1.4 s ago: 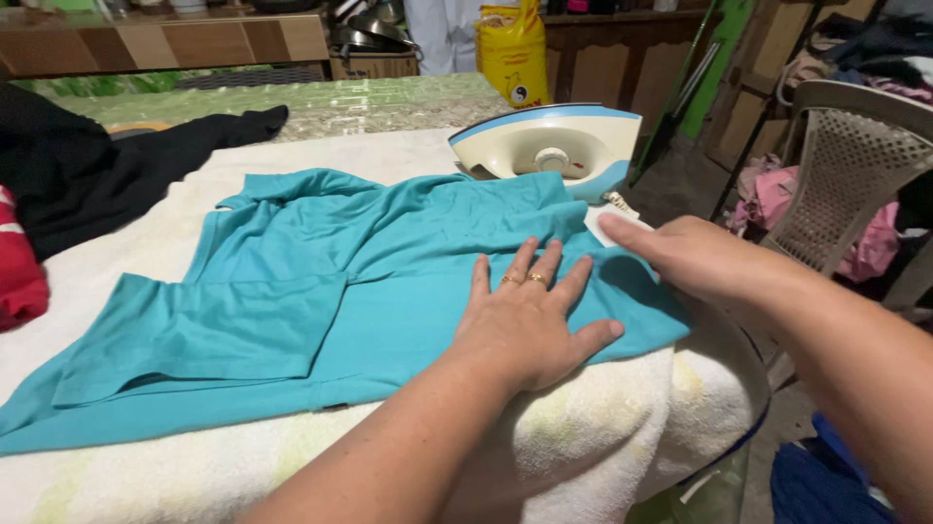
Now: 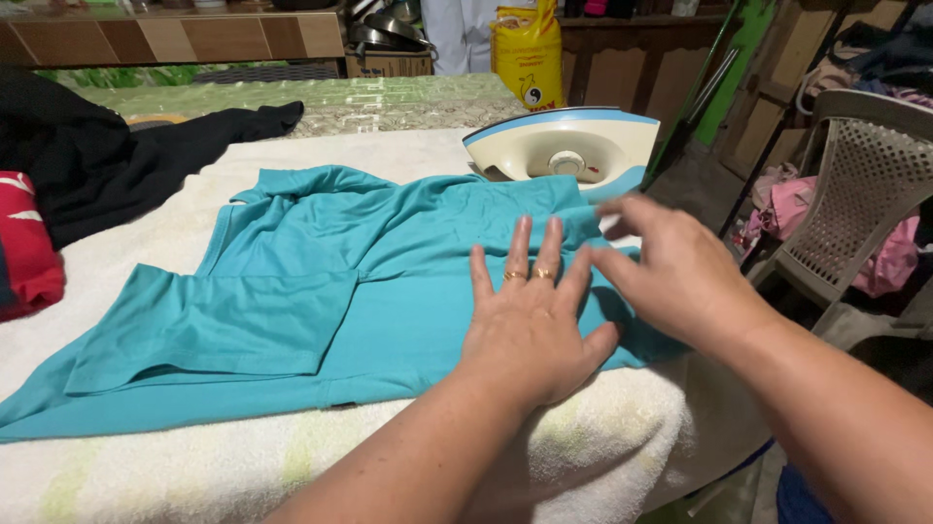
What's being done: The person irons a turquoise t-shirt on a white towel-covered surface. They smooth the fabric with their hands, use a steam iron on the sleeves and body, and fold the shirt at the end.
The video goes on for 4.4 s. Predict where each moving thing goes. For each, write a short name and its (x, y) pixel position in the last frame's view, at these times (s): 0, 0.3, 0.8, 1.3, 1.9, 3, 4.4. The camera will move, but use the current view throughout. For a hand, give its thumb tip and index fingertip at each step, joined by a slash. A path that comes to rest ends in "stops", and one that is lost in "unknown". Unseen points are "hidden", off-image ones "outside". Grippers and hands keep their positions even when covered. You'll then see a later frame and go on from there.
turquoise t-shirt: (401, 291) (401, 291) (401, 291) (401, 291) (401, 291) (410, 291) (409, 323)
left hand: (615, 332)/(585, 245) (598, 327)/(568, 219) (601, 318)/(584, 215) (597, 324)/(591, 220) (505, 376)/(483, 290) (262, 391)/(283, 309) (159, 422)/(212, 339)
right hand: (593, 253)/(599, 213) (543, 244)/(590, 214) (534, 270)/(536, 234) (547, 264)/(546, 239) (578, 352)/(559, 301) (598, 272)/(613, 261) (631, 325)/(616, 301)

